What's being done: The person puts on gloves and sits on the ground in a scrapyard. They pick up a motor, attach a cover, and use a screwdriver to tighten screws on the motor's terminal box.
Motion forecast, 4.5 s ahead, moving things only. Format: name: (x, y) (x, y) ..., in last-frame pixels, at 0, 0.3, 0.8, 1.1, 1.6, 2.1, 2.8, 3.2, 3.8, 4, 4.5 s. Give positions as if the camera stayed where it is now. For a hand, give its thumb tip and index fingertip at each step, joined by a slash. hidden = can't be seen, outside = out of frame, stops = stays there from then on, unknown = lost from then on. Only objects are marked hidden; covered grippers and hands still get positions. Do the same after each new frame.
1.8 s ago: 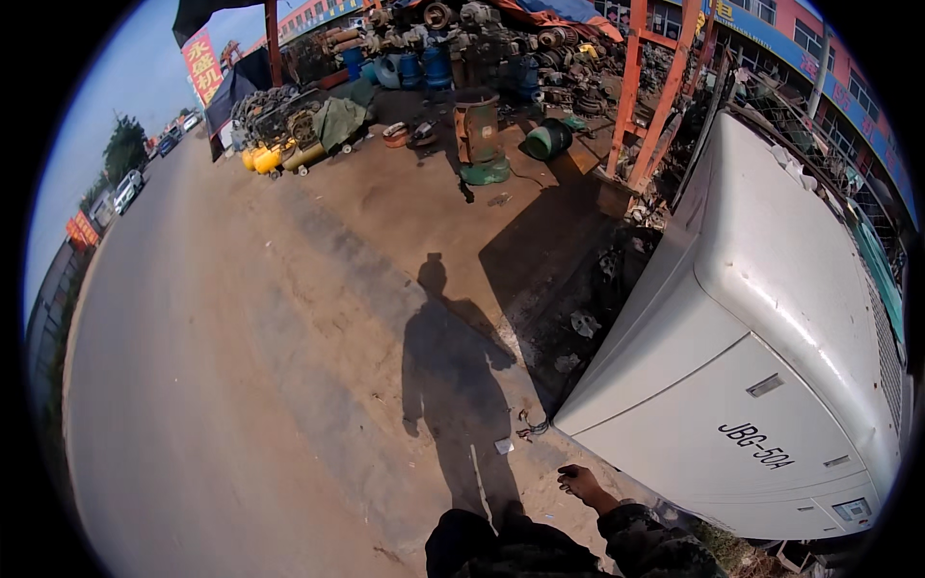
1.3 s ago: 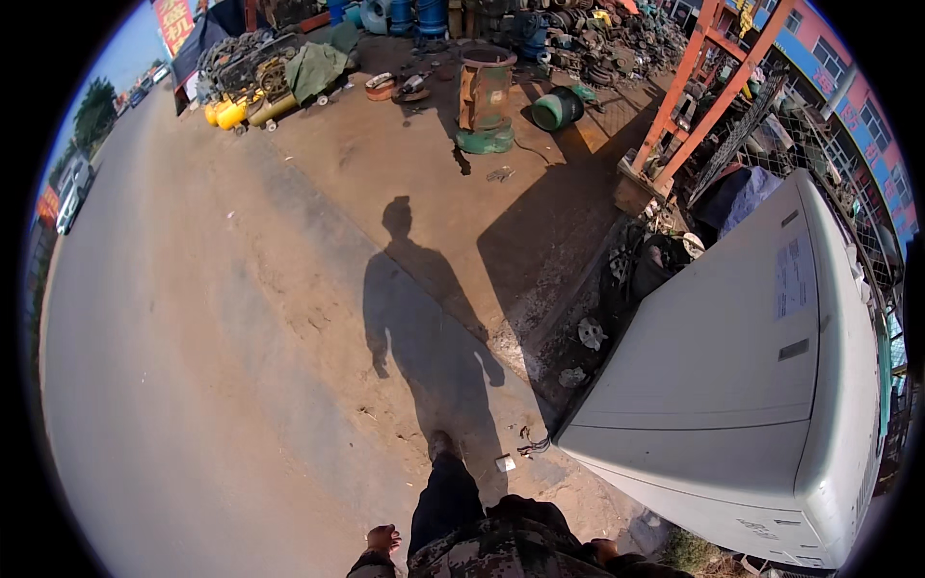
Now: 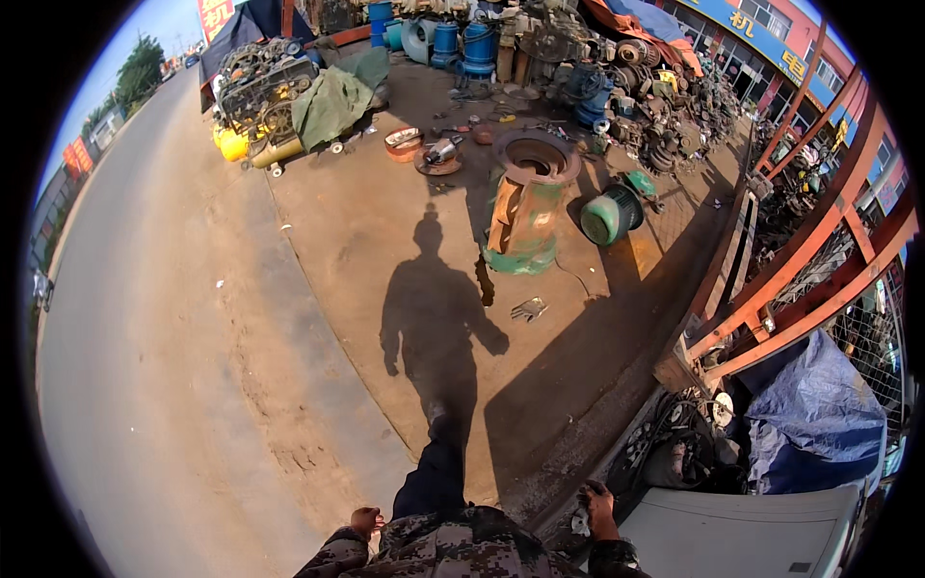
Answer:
floral work glove with dark coating: (529, 309) (529, 309) (529, 309) (529, 309) (529, 309) (532, 307) (481, 307) (421, 238) (386, 241) (395, 247) (395, 249)
small dark screwdriver: hidden hidden (605, 364) (600, 303) (558, 333) (538, 308) (512, 311) (454, 245) hidden hidden hidden
left hand: (373, 506)/(376, 508) (403, 406)/(405, 411) (407, 342)/(410, 347) (442, 345)/(451, 349) (488, 359)/(501, 358) (489, 354)/(499, 357) (471, 338)/(481, 341) (420, 274)/(422, 273) (392, 272)/(393, 272) (401, 278)/(403, 279) (395, 278)/(397, 278)
right hand: (583, 487)/(586, 481) (578, 511)/(574, 508) (597, 367)/(595, 364) (594, 308)/(591, 306) (551, 337)/(551, 338) (536, 331)/(539, 325) (506, 317)/(508, 319) (445, 250)/(444, 256) (395, 266)/(397, 271) (401, 271)/(406, 275) (399, 272)/(404, 279)

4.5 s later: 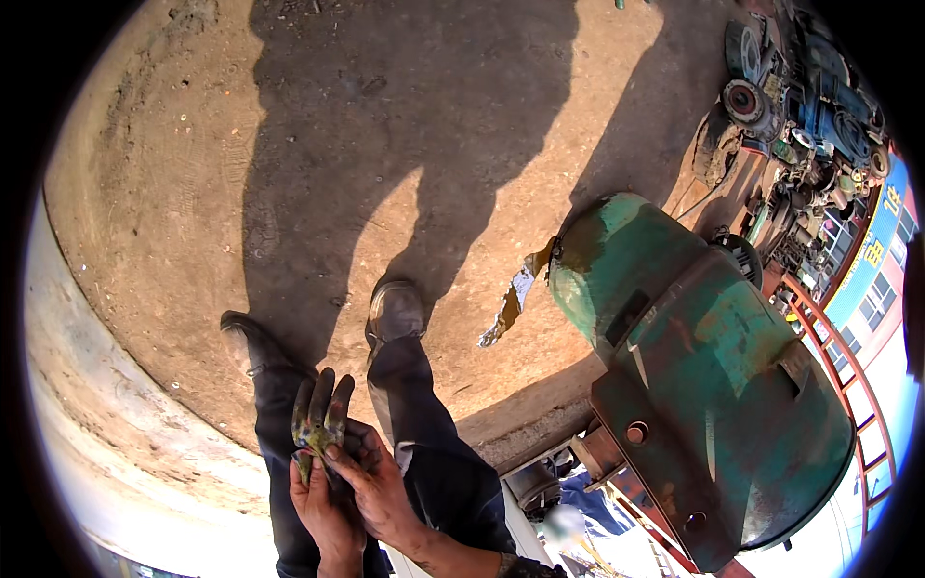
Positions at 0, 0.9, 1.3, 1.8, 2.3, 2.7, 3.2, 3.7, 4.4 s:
floral work glove with dark coating: (321, 428) (313, 465) (318, 476) (311, 464) (276, 450) (264, 444) (236, 460) outside hidden
left hand: (317, 458)/(320, 449) (274, 455)/(287, 429) (278, 455)/(297, 430) (302, 464)/(322, 439) (325, 468)/(325, 451) (309, 468)/(309, 448) (265, 453)/(268, 432) outside (152, 573)/(146, 557)
right hand: (330, 449)/(334, 422) (331, 443)/(326, 421) (329, 444)/(324, 430) (340, 446)/(340, 435) (334, 446)/(333, 434) (326, 434)/(329, 425) (313, 425)/(311, 410) (496, 492)/(487, 470) (550, 507)/(544, 498)

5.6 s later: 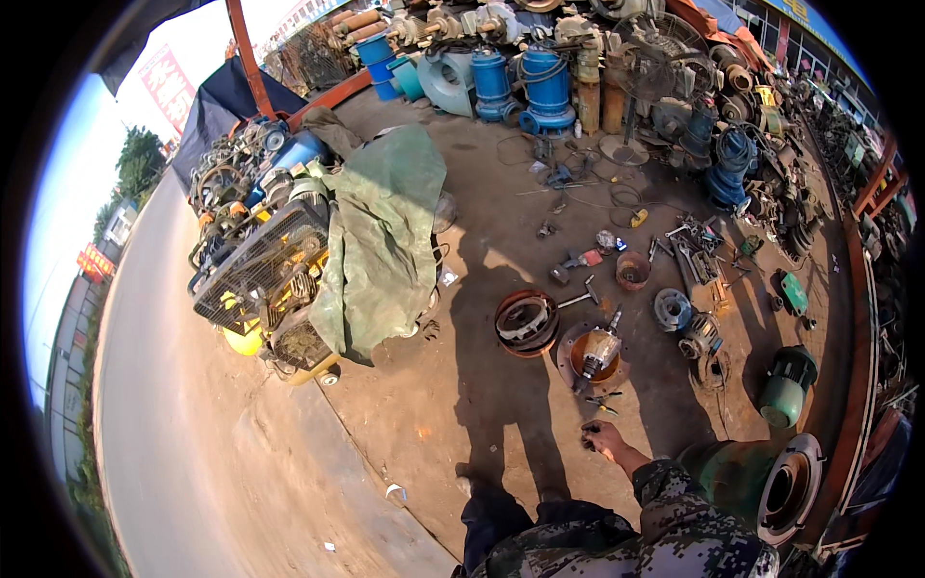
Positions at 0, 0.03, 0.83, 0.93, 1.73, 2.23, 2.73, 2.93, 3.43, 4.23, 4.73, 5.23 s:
floral work glove with dark coating: hidden hidden (369, 344) (396, 354) (446, 306) (566, 310) (712, 371) (717, 371) (693, 363) (672, 366) (669, 356) (675, 351)
left hand: (428, 541)/(439, 543) (424, 537)/(436, 540) (358, 349)/(367, 352) (360, 346)/(365, 352) (447, 298)/(448, 303) (558, 303)/(561, 310) (711, 365)/(707, 377) (718, 355)/(714, 364) (657, 302)/(652, 310) (684, 341)/(675, 338) (707, 326)/(695, 318) (703, 325)/(693, 319)
right hand: (584, 436)/(582, 433) (581, 434)/(578, 431) (542, 411)/(538, 413) (534, 375)/(532, 376) (462, 496)/(464, 499) (662, 485)/(661, 486) (719, 376)/(710, 376) (717, 378)/(713, 379) (695, 357)/(690, 367) (676, 366)/(671, 368) (671, 356)/(667, 356) (677, 353)/(674, 353)

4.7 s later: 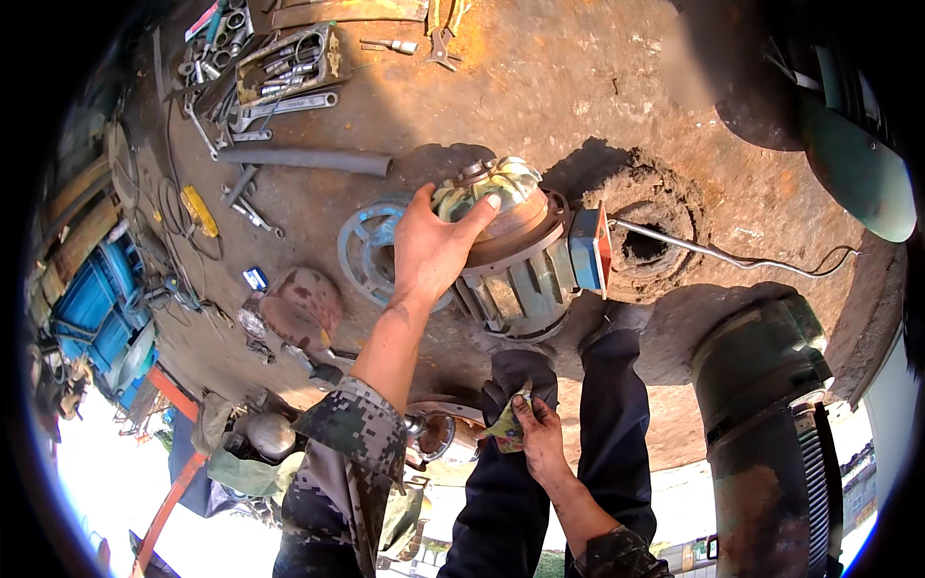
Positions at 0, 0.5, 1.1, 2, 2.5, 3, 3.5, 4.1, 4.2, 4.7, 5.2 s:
floral work glove with dark coating: (510, 419) (509, 411) (521, 402) (516, 400) (521, 402) (480, 424) (527, 504) hidden hidden hidden hidden
left hand: (493, 200)/(442, 192) (482, 209)/(445, 190) (464, 208)/(438, 189) (455, 207)/(417, 190) (516, 440)/(498, 416) (506, 479)/(494, 470) (525, 551)/(515, 528) unknown
right hand: (514, 400)/(510, 406) (517, 390)/(511, 401) (535, 378)/(528, 391) (522, 386)/(515, 389) (545, 383)/(532, 373) (508, 435)/(504, 399) (555, 518)/(563, 478) unknown

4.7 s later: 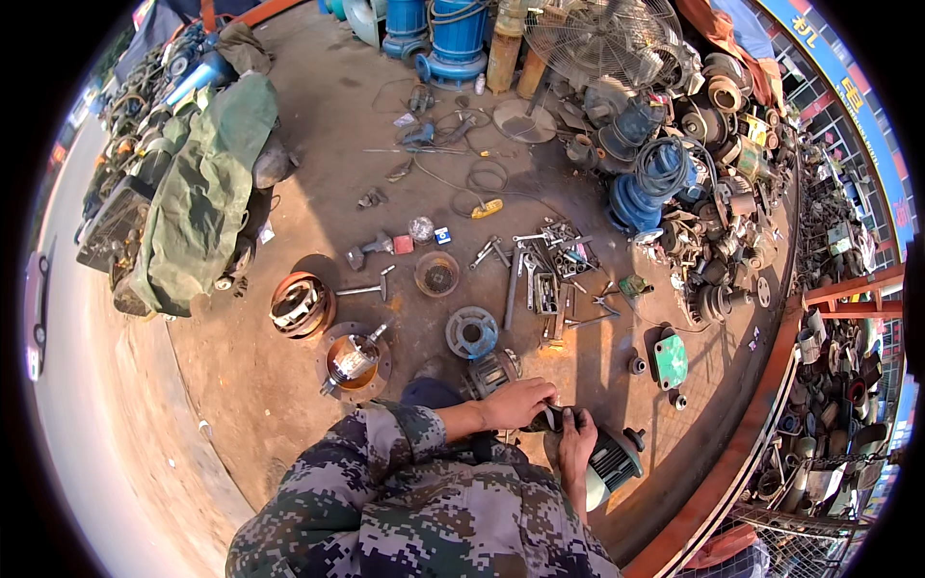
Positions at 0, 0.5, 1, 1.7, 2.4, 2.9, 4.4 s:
floral work glove with dark coating: (551, 418) (549, 420) (555, 380) (539, 344) (501, 370) (514, 356) (425, 260)
small dark screwdriver: hidden hidden hidden (539, 400) (494, 400) hidden hidden
left hand: (544, 408)/(551, 402) (528, 418)/(528, 414) (546, 378)/(549, 383) (542, 341)/(551, 339) (495, 351)/(512, 351) (525, 344)/(539, 349) (401, 263)/(424, 249)
right hand: (567, 411)/(565, 413) (558, 419)/(558, 411) (557, 407)/(558, 406) (527, 398)/(528, 399) (493, 405)/(495, 402) (510, 380)/(512, 378) (400, 191)/(404, 196)

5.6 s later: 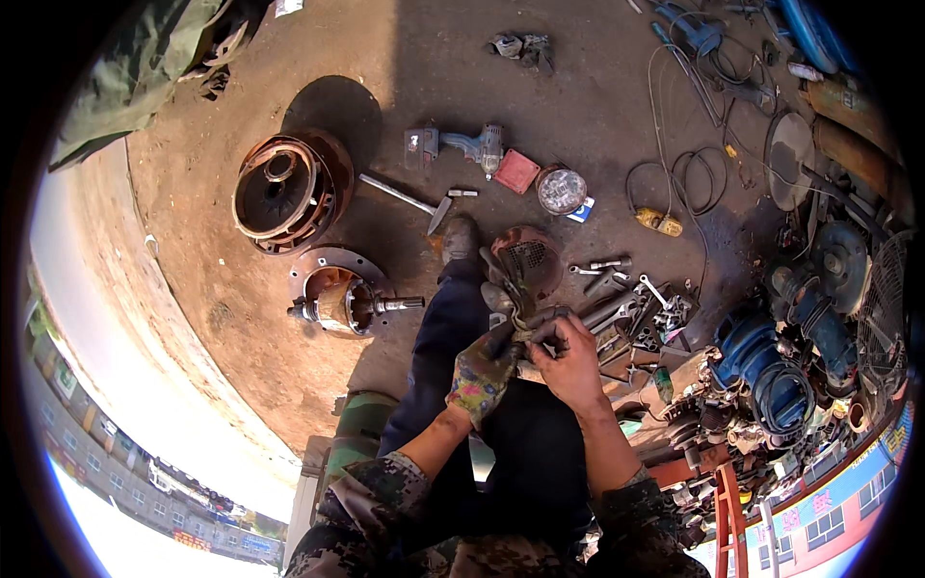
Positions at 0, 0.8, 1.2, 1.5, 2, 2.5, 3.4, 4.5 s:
floral work glove with dark coating: (483, 371) (433, 441) (427, 453) (432, 454) (459, 464) (464, 463) (464, 452) (468, 457)
floral work glove with dark coating: (515, 293) (482, 431) (473, 442) (492, 444) (507, 447) (513, 443) (500, 441) (492, 445)
small dark screwdriver: (546, 347) (458, 432) hidden hidden hidden hidden hidden hidden
left hand: (517, 350)/(512, 324) (453, 443)/(453, 435) (444, 458)/(443, 450) (451, 458)/(449, 451) (476, 462)/(478, 456) (477, 464)/(477, 456) (481, 450)/(479, 442) (479, 458)/(479, 454)
right hand: (537, 346)/(537, 334) (459, 431)/(456, 429) (437, 442)/(434, 445) (467, 444)/(467, 447) (489, 432)/(496, 419) (495, 440)/(490, 426) (464, 437)/(467, 422) (463, 444)/(469, 429)

